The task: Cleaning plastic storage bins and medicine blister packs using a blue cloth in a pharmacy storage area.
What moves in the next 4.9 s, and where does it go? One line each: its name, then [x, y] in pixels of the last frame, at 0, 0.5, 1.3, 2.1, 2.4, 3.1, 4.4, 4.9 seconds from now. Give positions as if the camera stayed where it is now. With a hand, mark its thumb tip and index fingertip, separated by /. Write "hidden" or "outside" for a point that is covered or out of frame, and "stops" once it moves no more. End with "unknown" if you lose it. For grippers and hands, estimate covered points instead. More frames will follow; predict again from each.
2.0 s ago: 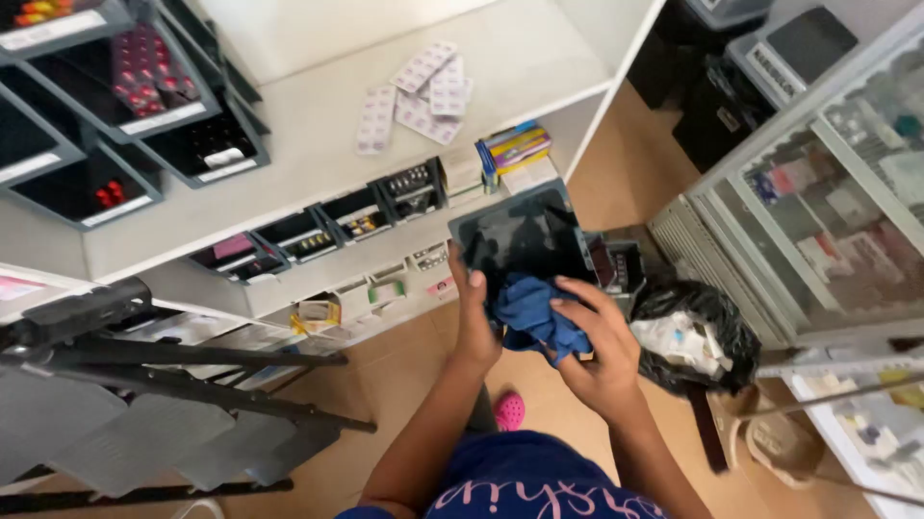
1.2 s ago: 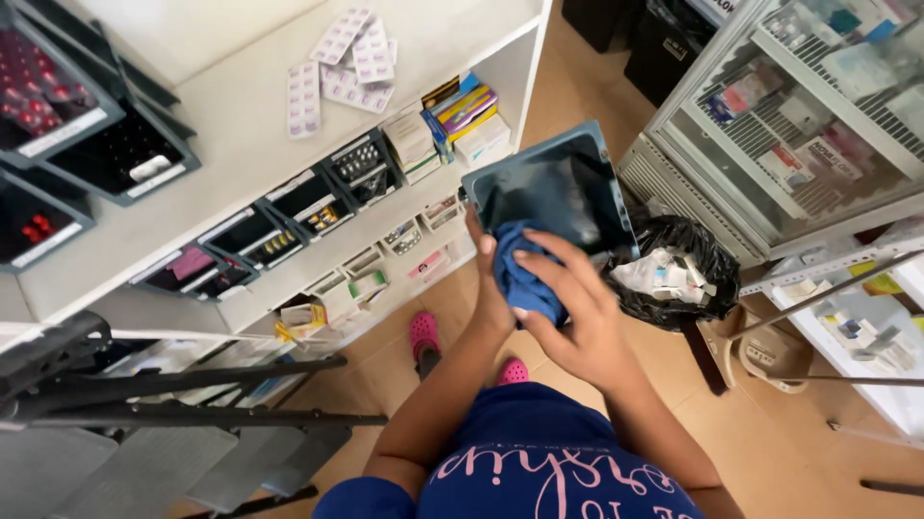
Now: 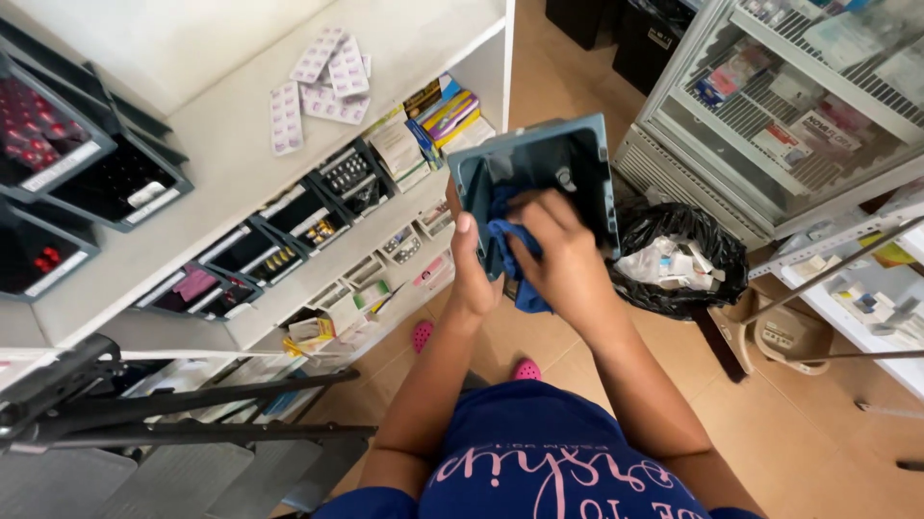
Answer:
dark teal plastic storage bin: [534, 195] [520, 186] [555, 213] [554, 210] [558, 210] [554, 211] [561, 222] [556, 221]
blue cloth: [517, 257] [501, 255] [511, 233] [534, 256] [539, 256] [534, 252] [537, 265] [540, 264]
left hand: [462, 219]/[496, 174] [462, 225]/[472, 194] [479, 201]/[485, 146] [461, 214]/[493, 159] [476, 210]/[501, 159] [466, 206]/[492, 157] [478, 212]/[510, 168] [479, 203]/[507, 166]
right hand: [509, 233]/[508, 223] [497, 231]/[488, 224] [495, 239]/[496, 195] [524, 222]/[511, 207] [516, 239]/[515, 204] [523, 208]/[517, 181] [528, 219]/[522, 200] [520, 206]/[513, 192]

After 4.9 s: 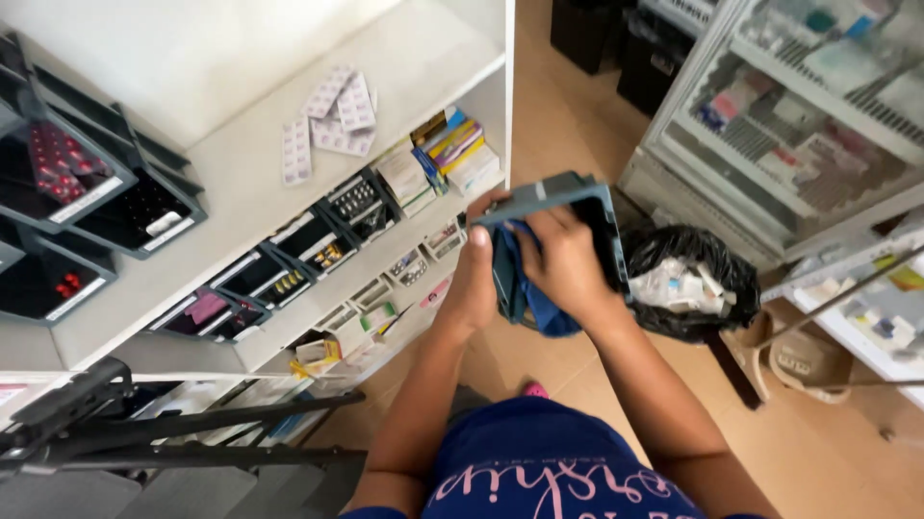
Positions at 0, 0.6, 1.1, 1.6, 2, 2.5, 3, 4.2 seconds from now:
dark teal plastic storage bin: [552, 242] [531, 212] [542, 210] [532, 211] [512, 220] [481, 211] [422, 167] [418, 77]
blue cloth: [537, 284] [536, 293] [547, 272] [540, 292] [539, 281] [571, 263] [505, 269] [505, 269]
left hand: [477, 225]/[505, 191] [444, 200]/[471, 160] [444, 203]/[468, 164] [450, 199]/[462, 165] [435, 209]/[444, 182] [403, 214]/[426, 188] [299, 162]/[348, 157] [386, 78]/[333, 36]
right hand: [518, 228]/[511, 215] [554, 269]/[552, 255] [561, 252]/[557, 242] [561, 241]/[572, 265] [599, 233]/[598, 253] [605, 182]/[611, 186] [465, 216]/[462, 171] [424, 57]/[423, 20]

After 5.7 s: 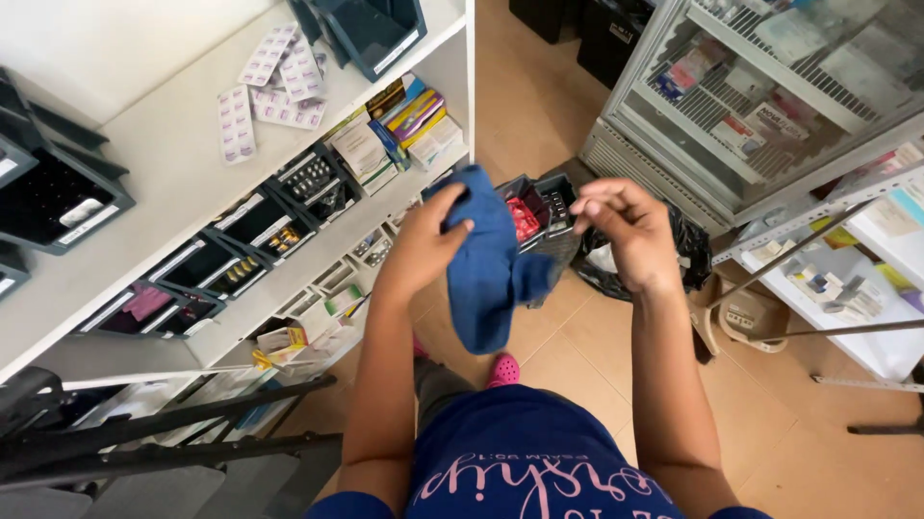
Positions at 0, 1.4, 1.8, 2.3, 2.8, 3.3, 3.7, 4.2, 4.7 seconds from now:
blue cloth: [485, 259] [507, 190] [501, 198] [496, 205] [498, 202] [495, 217] [522, 249] [520, 251] [498, 219]
left hand: [470, 228]/[464, 186] [415, 192]/[416, 160] [421, 187]/[436, 155] [392, 170]/[385, 148] [378, 176]/[375, 160] [365, 201]/[355, 201] [519, 219]/[510, 209] [490, 223]/[499, 193] [424, 161]/[409, 146]
right hand: [589, 205]/[587, 187] [641, 180]/[628, 154] [565, 208]/[593, 140] [601, 161]/[609, 137] [612, 157]/[616, 134] [637, 169]/[632, 166] [525, 222]/[526, 213] [526, 269]/[528, 195] [519, 232]/[532, 174]

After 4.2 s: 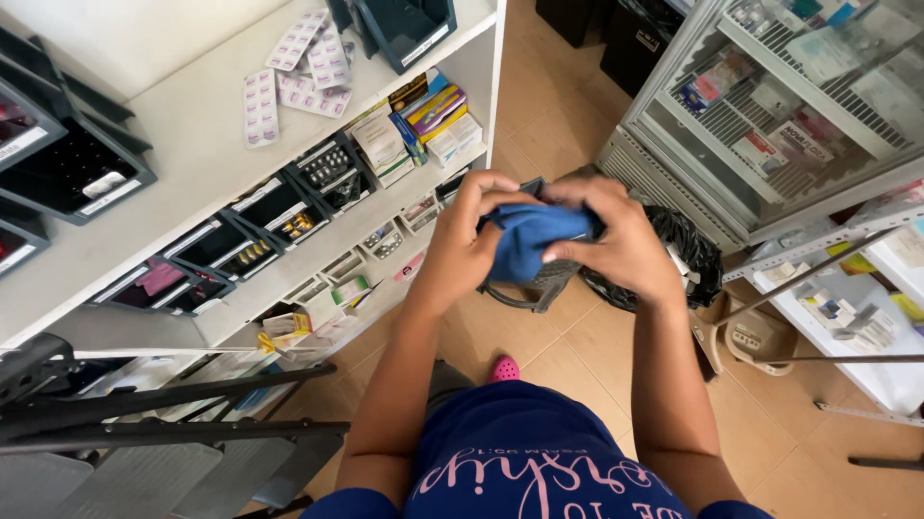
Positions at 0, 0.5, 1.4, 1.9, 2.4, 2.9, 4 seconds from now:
dark teal plastic storage bin: [403, 26] [403, 26] [403, 26] [403, 26] [403, 26] [461, 42] [598, 178]
blue cloth: [534, 238] [513, 212] [530, 242] [523, 179] [518, 166] [533, 93] [608, 220]
left hand: [505, 214]/[515, 184] [443, 152]/[428, 139] [496, 210]/[487, 195] [456, 191]/[433, 167] outside [415, 58]/[408, 25] [515, 187]/[539, 127]
right hand: [537, 261]/[543, 188] [531, 227]/[547, 171] [593, 206]/[589, 184] [527, 167]/[545, 149] [514, 161]/[524, 131] [503, 87]/[555, 69] [616, 225]/[589, 210]

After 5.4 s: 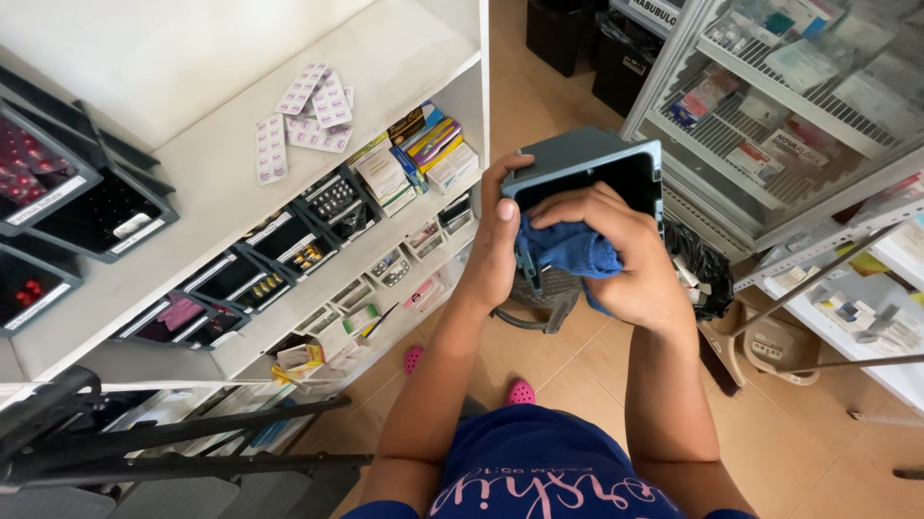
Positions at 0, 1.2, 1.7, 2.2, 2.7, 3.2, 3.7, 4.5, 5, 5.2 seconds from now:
dark teal plastic storage bin: [582, 198] [568, 221] [577, 209] [557, 183] [567, 172] [557, 184] [576, 196] [581, 181] [568, 200] [563, 182]
blue cloth: [567, 248] [546, 217] [537, 202] [549, 199] [558, 241] [538, 249] [537, 241] [549, 166] [533, 225] [550, 222]
left hand: [506, 201]/[526, 152] [492, 186]/[528, 156] [514, 182]/[533, 147] [500, 162]/[508, 128] [485, 175]/[529, 144] [472, 179]/[509, 148] [517, 174]/[518, 122] [542, 184]/[523, 134] [500, 191]/[502, 141] [502, 180]/[494, 128]
right hand: [572, 248]/[535, 226] [541, 204]/[527, 182] [549, 200]/[541, 177] [551, 211]/[560, 171] [557, 240]/[537, 206] [518, 243]/[525, 221] [543, 226]/[538, 196] [542, 155]/[551, 136] [554, 249]/[549, 203] [554, 232]/[547, 191]

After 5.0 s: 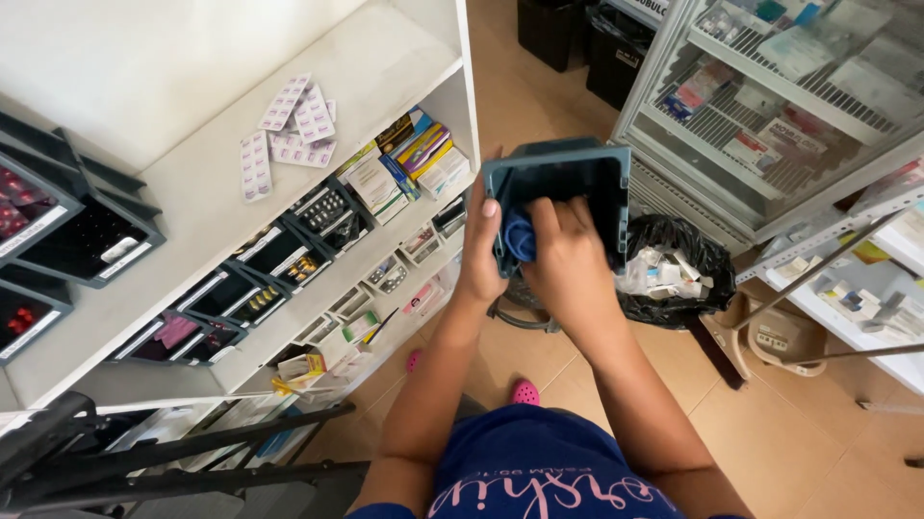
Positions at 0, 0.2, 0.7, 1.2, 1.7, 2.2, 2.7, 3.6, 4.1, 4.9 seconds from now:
dark teal plastic storage bin: [557, 205] [550, 187] [549, 180] [566, 208] [572, 199] [557, 203] [484, 168] [519, 155] [546, 174] [520, 184]
blue cloth: [518, 235] [532, 234] [520, 216] [547, 211] [541, 190] [524, 226] [494, 262] [516, 209] [587, 243] [593, 178]
left hand: [481, 204]/[483, 153] [482, 195]/[473, 141] [469, 210]/[467, 139] [488, 191]/[495, 144] [504, 203]/[507, 151] [449, 194]/[486, 169] [377, 162]/[420, 127] [425, 180]/[443, 131] [473, 154]/[492, 124] [448, 160]/[457, 123]
right hand: [541, 257]/[532, 213] [537, 243]/[527, 204] [510, 214]/[500, 183] [533, 198]/[528, 166] [522, 182]/[538, 162] [494, 218]/[513, 194] [478, 274]/[482, 237] [524, 205]/[507, 177] [531, 231]/[510, 204] [571, 175]/[599, 138]

